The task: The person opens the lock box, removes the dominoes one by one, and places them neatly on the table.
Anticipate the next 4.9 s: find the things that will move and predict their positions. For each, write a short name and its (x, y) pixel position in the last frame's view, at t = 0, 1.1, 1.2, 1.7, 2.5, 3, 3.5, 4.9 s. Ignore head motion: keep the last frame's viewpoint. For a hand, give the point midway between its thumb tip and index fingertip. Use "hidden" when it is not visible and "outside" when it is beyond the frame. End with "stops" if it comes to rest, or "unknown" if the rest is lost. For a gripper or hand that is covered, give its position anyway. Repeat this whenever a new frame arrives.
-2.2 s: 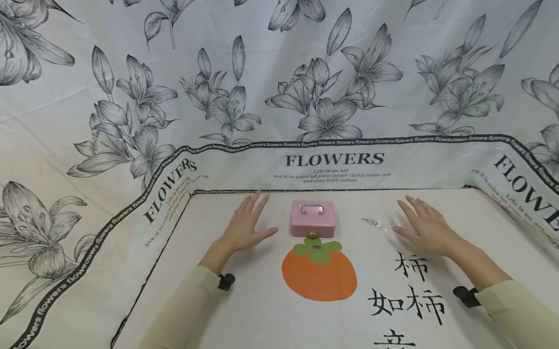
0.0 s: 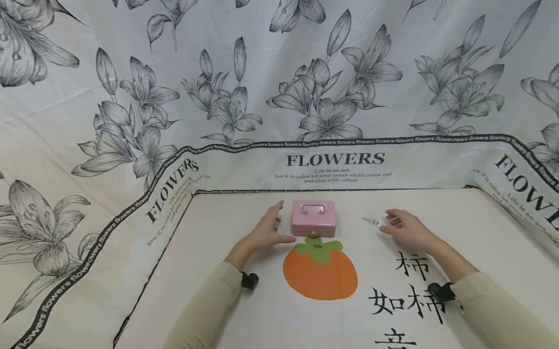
right hand: (389, 218) (384, 220) (383, 220) (381, 221) (381, 222) stops

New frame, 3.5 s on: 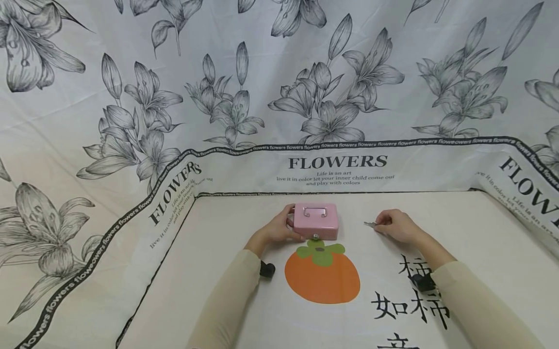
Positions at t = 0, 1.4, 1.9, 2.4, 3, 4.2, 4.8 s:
small silver keys: (373, 226) (373, 225) (373, 226) (374, 225) (372, 224) (362, 229) (358, 230)
right hand: (382, 226) (380, 226) (379, 226) (381, 225) (379, 225) (369, 230) (366, 233)

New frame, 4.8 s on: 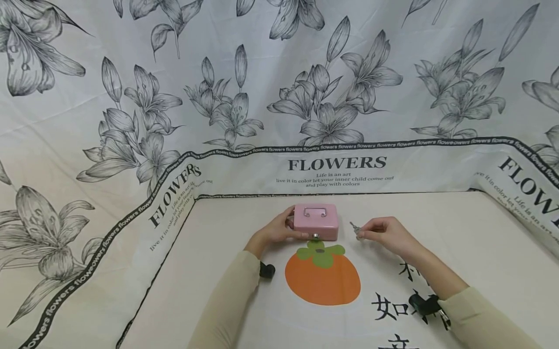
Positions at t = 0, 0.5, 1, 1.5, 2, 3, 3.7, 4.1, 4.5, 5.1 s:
small silver keys: (357, 231) (352, 231) (346, 232) (339, 237) (333, 237) (322, 239) stops
right hand: (366, 234) (361, 236) (356, 237) (348, 239) (344, 240) (335, 243) (333, 243) (330, 241) stops

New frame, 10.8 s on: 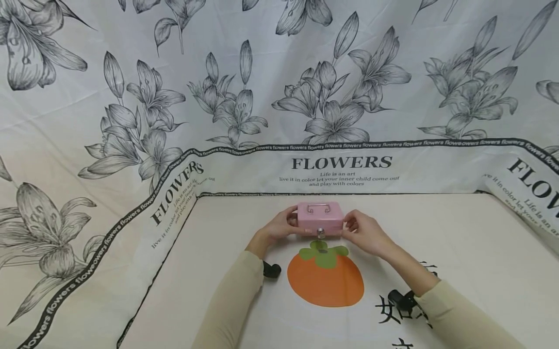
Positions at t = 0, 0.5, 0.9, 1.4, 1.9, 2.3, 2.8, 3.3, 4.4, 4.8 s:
right hand: (350, 226) (350, 218) (347, 219) (344, 221) (343, 221) (342, 221) (341, 219) (340, 220) (340, 214) (340, 213)

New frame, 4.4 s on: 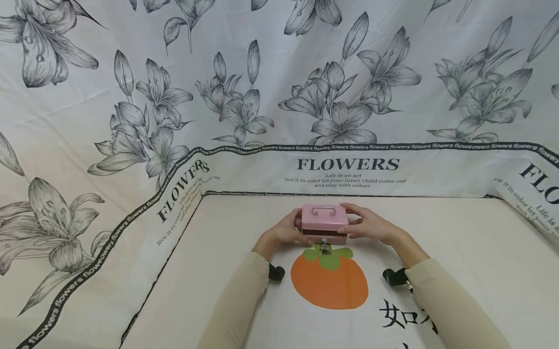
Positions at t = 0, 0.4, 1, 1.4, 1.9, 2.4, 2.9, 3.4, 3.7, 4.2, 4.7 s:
right hand: (345, 216) (345, 215) (346, 210) (345, 208) (345, 205) (346, 202) (348, 199) (350, 195) stops

